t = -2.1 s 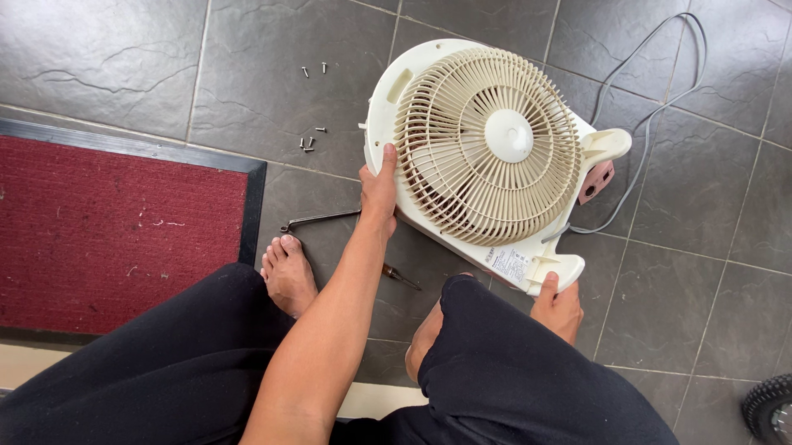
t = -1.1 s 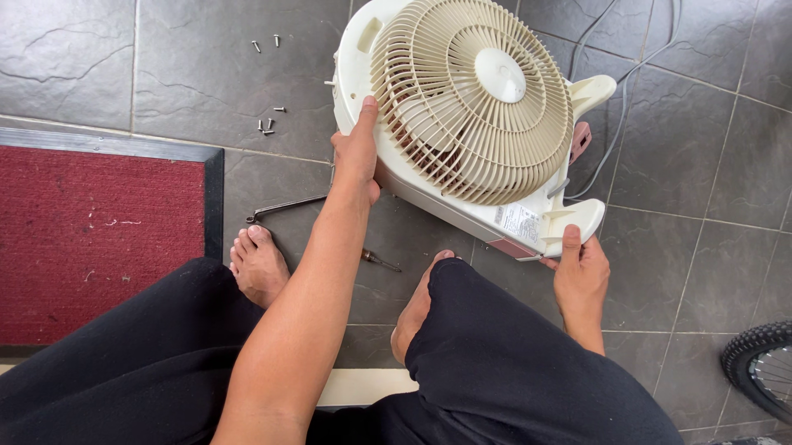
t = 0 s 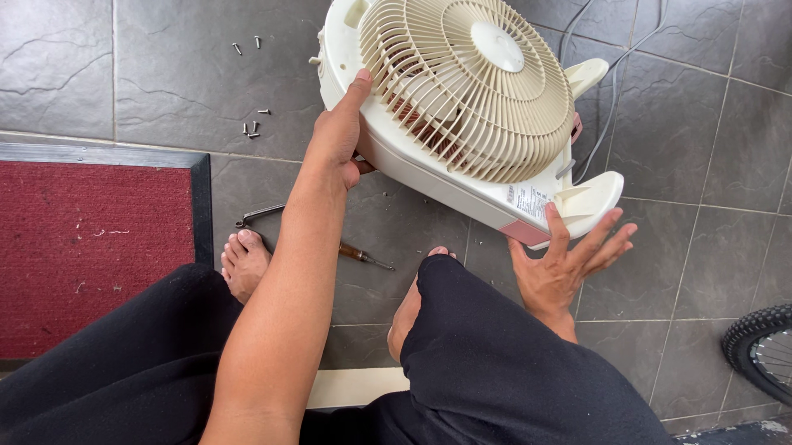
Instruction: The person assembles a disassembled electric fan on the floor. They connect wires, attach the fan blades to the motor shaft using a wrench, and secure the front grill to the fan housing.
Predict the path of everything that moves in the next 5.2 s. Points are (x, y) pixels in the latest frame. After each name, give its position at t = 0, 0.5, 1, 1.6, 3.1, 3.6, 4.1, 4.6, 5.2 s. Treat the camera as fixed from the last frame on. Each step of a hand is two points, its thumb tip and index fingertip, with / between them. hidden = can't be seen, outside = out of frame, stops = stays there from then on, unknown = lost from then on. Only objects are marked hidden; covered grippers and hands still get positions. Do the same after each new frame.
cream plastic box fan: (463, 96) (460, 94) (464, 93) (467, 85) (463, 70) (457, 72) (446, 73) (442, 80) (448, 82)
left hand: (363, 73)/(355, 102) (361, 73)/(352, 103) (366, 87)/(350, 108) (436, 138)/(387, 147) (492, 199)/(432, 153) (483, 194)/(429, 154) (481, 190)/(445, 162) (493, 182)/(460, 180) (499, 184)/(480, 180)
right hand: (507, 241)/(549, 210) (507, 234)/(544, 202) (509, 235)/(532, 202) (504, 228)/(528, 196) (529, 209)/(564, 187) (523, 223)/(545, 196) (502, 230)/(524, 187) (483, 224)/(507, 195) (482, 224)/(508, 181)

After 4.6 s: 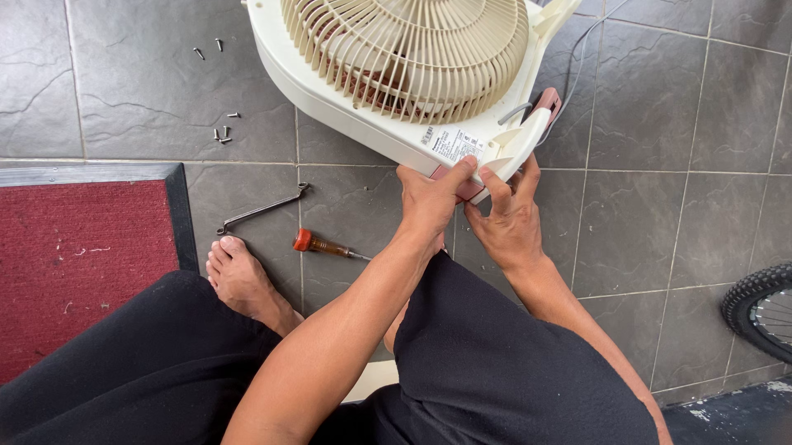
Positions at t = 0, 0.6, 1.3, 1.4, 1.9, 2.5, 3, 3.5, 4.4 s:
cream plastic box fan: (405, 56) (411, 57) (405, 53) (407, 53) (423, 55) (455, 61) (445, 78) (434, 115) (430, 110)
left hand: (470, 158)/(438, 160) (475, 160)/(459, 158) (467, 150)/(457, 152) (463, 151)/(456, 153) (396, 181)/(392, 176) (386, 190)/(381, 186) (407, 201)/(401, 200) (283, 147)/(292, 154) (295, 111)/(291, 108)
right hand: (468, 203)/(485, 170) (465, 204)/(485, 155) (464, 195)/(478, 147) (462, 197)/(475, 150) (493, 167)/(494, 155) (470, 155)/(459, 146) (484, 168)/(469, 157) (511, 159)/(501, 149) (515, 163)/(508, 176)

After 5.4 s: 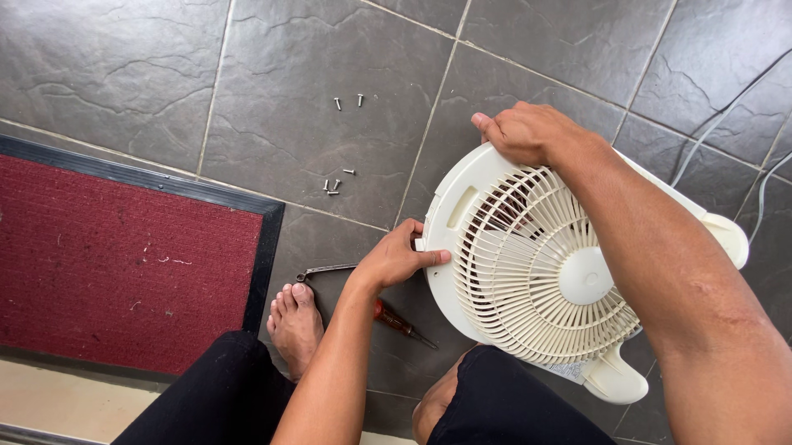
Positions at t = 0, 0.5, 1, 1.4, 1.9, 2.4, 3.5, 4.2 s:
cream plastic box fan: (563, 263) (576, 257) (597, 260) (607, 262) (607, 262) (621, 264) (599, 261) (598, 259)
small silver screw: (360, 100) (360, 100) (360, 100) (360, 100) (361, 99) hidden (487, 162) hidden
left hand: (449, 254)/(430, 237) (358, 168)/(352, 147) (361, 161)/(348, 153) (344, 129)/(341, 119) (375, 109)/(374, 93) (477, 172)/(476, 149) (480, 191)/(479, 161) (481, 193)/(479, 162)
right hand: (479, 117)/(489, 151) (461, 130)/(473, 149) (470, 135)/(476, 134) (523, 166)/(525, 158) (534, 171)/(536, 165) (518, 175)/(518, 161) (512, 169)/(522, 158) (510, 165)/(518, 156)

